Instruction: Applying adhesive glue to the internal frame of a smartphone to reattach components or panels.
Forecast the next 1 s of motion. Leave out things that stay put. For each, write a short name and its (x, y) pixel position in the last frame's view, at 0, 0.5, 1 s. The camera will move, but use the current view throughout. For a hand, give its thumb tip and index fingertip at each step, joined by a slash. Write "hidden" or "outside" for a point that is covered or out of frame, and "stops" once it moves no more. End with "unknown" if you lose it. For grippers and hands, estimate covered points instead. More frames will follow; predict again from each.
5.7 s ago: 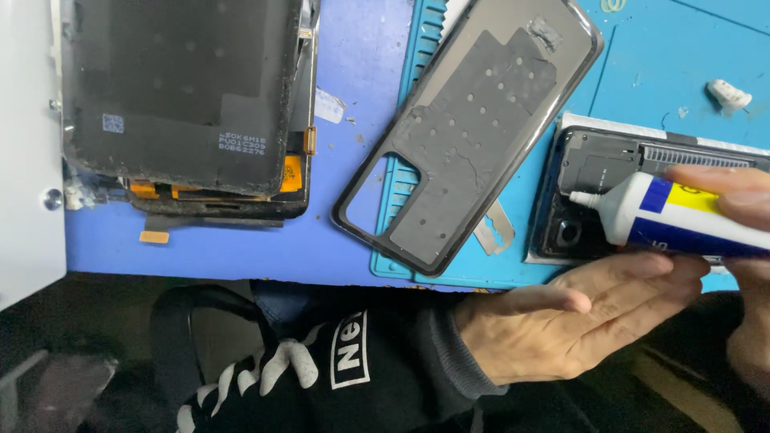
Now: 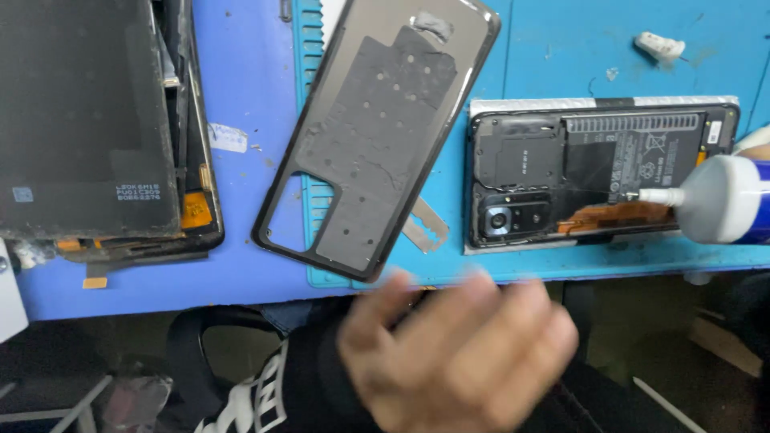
left hand: (514, 330)/(563, 318) outside unknown

